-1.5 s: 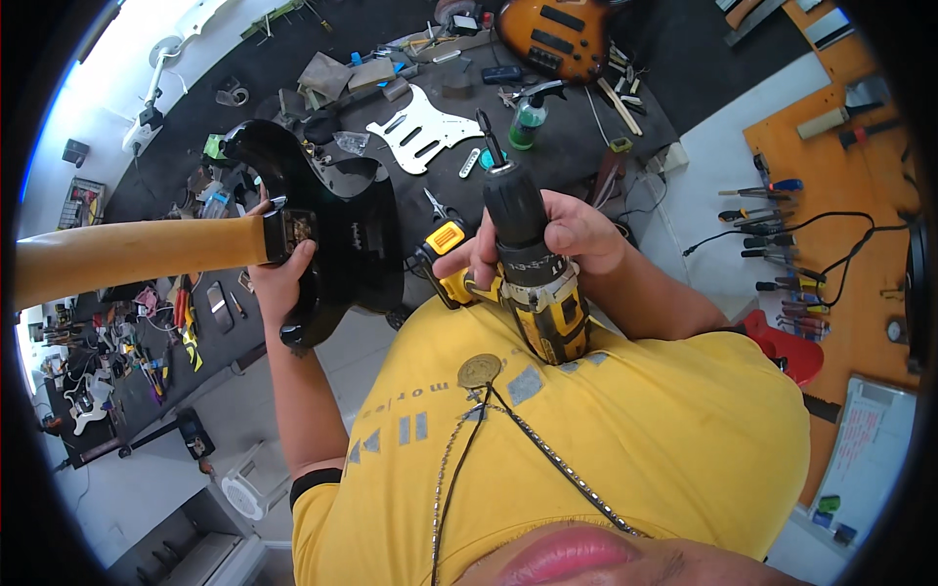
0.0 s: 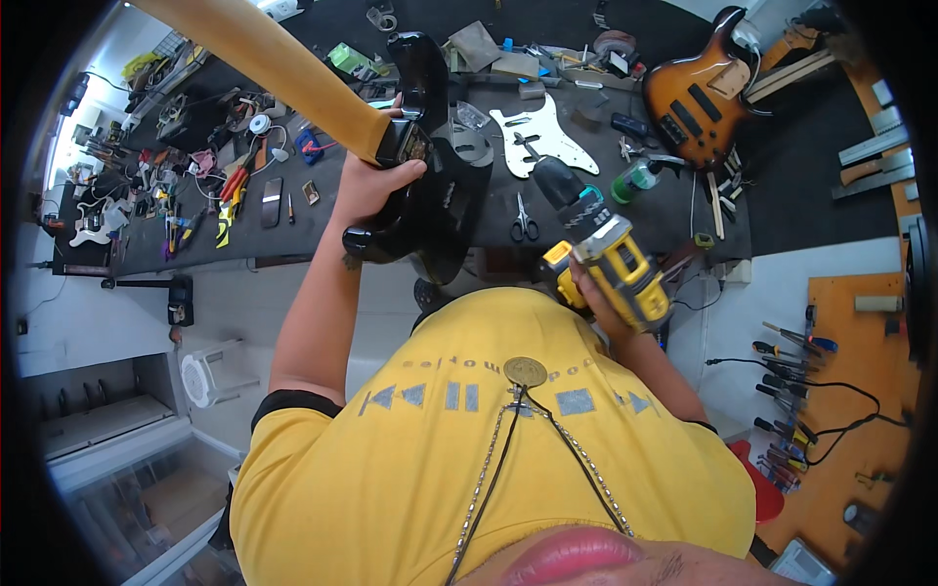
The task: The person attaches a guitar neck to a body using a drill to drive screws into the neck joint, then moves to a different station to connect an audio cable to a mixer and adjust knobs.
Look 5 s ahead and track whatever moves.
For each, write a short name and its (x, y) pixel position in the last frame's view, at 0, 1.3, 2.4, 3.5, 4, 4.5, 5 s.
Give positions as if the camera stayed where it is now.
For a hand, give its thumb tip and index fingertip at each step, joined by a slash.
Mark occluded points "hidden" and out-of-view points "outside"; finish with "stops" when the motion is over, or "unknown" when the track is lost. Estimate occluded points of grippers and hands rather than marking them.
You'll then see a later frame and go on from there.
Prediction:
sunburst electric guitar with green pickups: (410, 158) (415, 165) (419, 168) (427, 170) (431, 167) (428, 164) (420, 160)
yellow and black cordless drill: (604, 252) (558, 223) (556, 238) (576, 218) (582, 210) (590, 217) (553, 224)
left hand: (423, 167)/(406, 117) (430, 176)/(419, 119) (430, 183)/(419, 122) (437, 184)/(425, 126) (440, 183)/(429, 125) (434, 175)/(424, 120) (415, 157)/(411, 115)
right hand: (570, 275)/(571, 261) (541, 255)/(541, 225) (545, 252)/(544, 224) (554, 230)/(551, 207) (565, 232)/(559, 205) (564, 241)/(564, 221) (535, 254)/(532, 230)

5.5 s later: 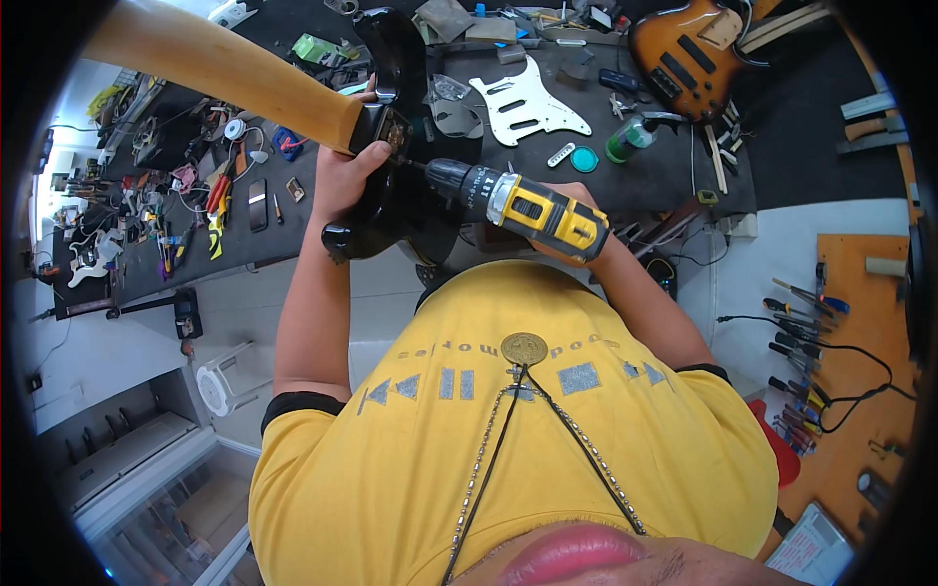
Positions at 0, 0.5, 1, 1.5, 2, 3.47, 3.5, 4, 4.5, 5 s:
sunburst electric guitar with green pickups: (393, 146) (396, 143) (394, 146) (394, 150) (396, 150) (401, 147) (401, 147) (407, 163) (393, 167) (405, 164)
yellow and black cordless drill: (533, 209) (546, 197) (543, 213) (554, 179) (550, 180) (561, 172) (561, 172) (582, 204) (671, 263) (732, 178)
left hand: (387, 146)/(376, 99) (398, 147)/(386, 102) (396, 149)/(382, 102) (389, 155)/(376, 104) (390, 152)/(377, 105) (397, 153)/(386, 104) (398, 152)/(386, 103) (387, 165)/(371, 109) (360, 165)/(342, 116) (379, 160)/(360, 110)
right hand: (520, 237)/(511, 208) (533, 229)/(524, 211) (534, 237)/(521, 208) (537, 208)/(534, 182) (534, 210)/(532, 183) (537, 203)/(531, 180) (537, 203)/(531, 179) (546, 223)/(540, 197) (641, 287)/(671, 257) (694, 165)/(701, 166)

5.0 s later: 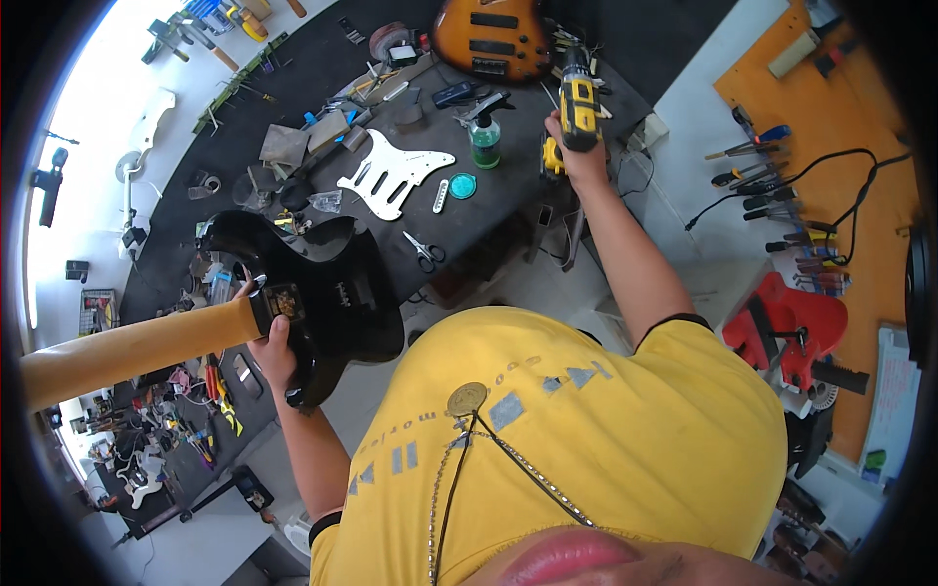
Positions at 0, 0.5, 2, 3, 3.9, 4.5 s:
sunburst electric guitar with green pickups: (305, 303) (307, 307) (305, 326) (300, 357) (330, 327) (311, 391)
yellow and black cordless drill: (576, 111) (557, 91) (561, 106) stops
black-handled scissors: (425, 252) (425, 252) (426, 229) (430, 232) (430, 232) hidden
left hand: (282, 314)/(251, 284) (299, 320)/(262, 291) (297, 343)/(256, 322) (272, 391)/(251, 371) (279, 377)/(240, 367) (213, 485)/(211, 477)
right hand: (547, 123)/(554, 118) (539, 100)/(577, 90) (411, 264)/(402, 249) (357, 300)/(358, 294) (420, 251)/(414, 262) (368, 229)/(362, 230)

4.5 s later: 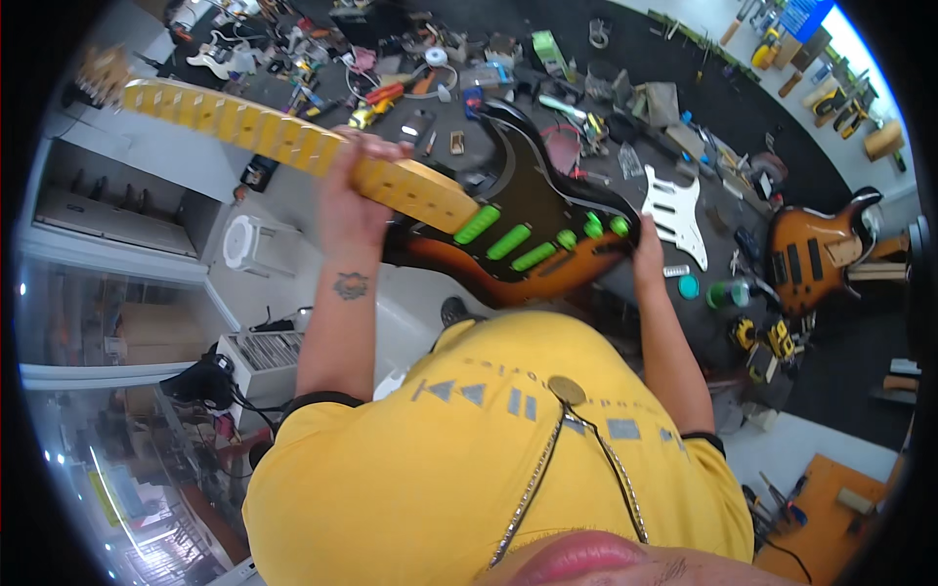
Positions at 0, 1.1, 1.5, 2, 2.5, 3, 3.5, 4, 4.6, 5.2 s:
sunburst electric guitar with green pickups: (498, 227) (228, 266) (195, 228) (181, 185) (213, 130) (241, 112) (254, 124) (254, 119) (252, 121) (247, 116)
left hand: (353, 145)/(357, 139) (169, 276)/(169, 279) (145, 239)/(142, 243) (135, 195)/(135, 195) (168, 123)/(170, 124) (206, 101)/(208, 103) (217, 117)/(218, 117) (222, 114)/(224, 113) stops
right hand: (642, 222)/(632, 213) (382, 218)/(389, 218) (274, 186)/(279, 184) (278, 139)/(282, 136) (273, 121)/(275, 113) (301, 105)/(304, 97) (282, 111)/(291, 124) (273, 110)/(290, 115) (269, 81)/(276, 80) (279, 69)/(286, 69)

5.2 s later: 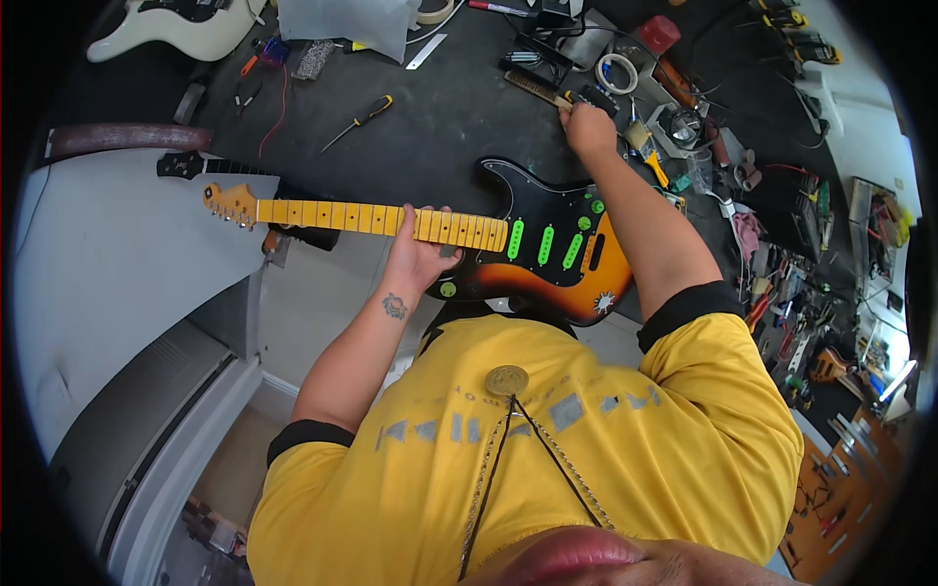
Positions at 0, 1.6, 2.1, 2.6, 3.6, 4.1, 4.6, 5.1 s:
left hand: (408, 205)/(432, 213) (498, 246)/(491, 229) outside unknown
right hand: (562, 114)/(576, 121) (589, 299)/(605, 281) (590, 302)/(600, 288) (621, 346)/(622, 338) (642, 432)/(638, 431) (675, 439)/(669, 437) (706, 462)/(703, 460) (691, 479)/(687, 478)

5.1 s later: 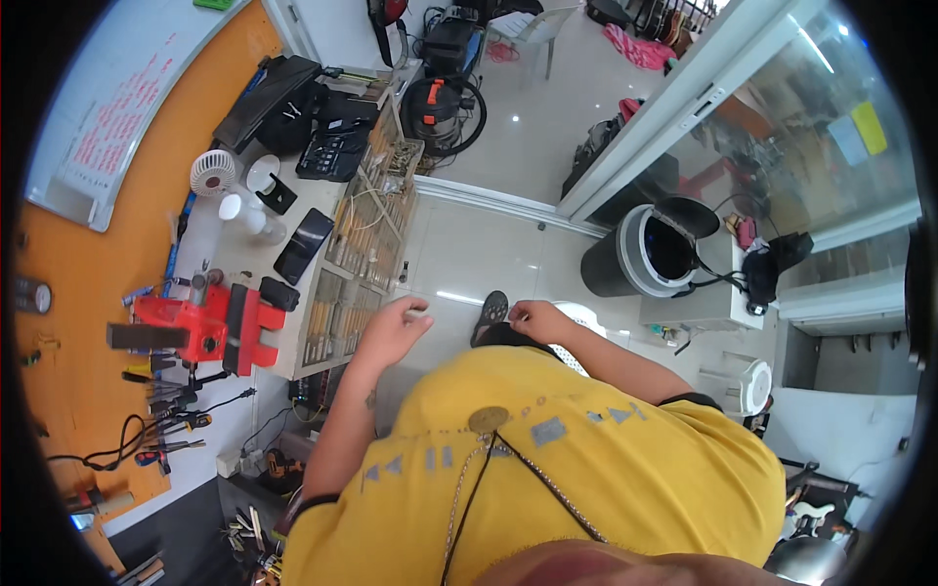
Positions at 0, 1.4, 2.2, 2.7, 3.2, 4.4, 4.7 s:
white plastic chair: (531, 32) (531, 32) (539, 34) (570, 41) (587, 35) outside outside
left hand: (431, 325)/(425, 312) (513, 31)/(512, 37) (531, 4)/(527, 9) (520, 20)/(518, 26) (472, 19)/(464, 24) outside outside
right hand: (513, 326)/(514, 320) (584, 59)/(581, 62) (575, 18)/(577, 28) (612, 22)/(613, 26) (603, 18)/(606, 18) outside/(532, 3) (537, 4)/(536, 8)

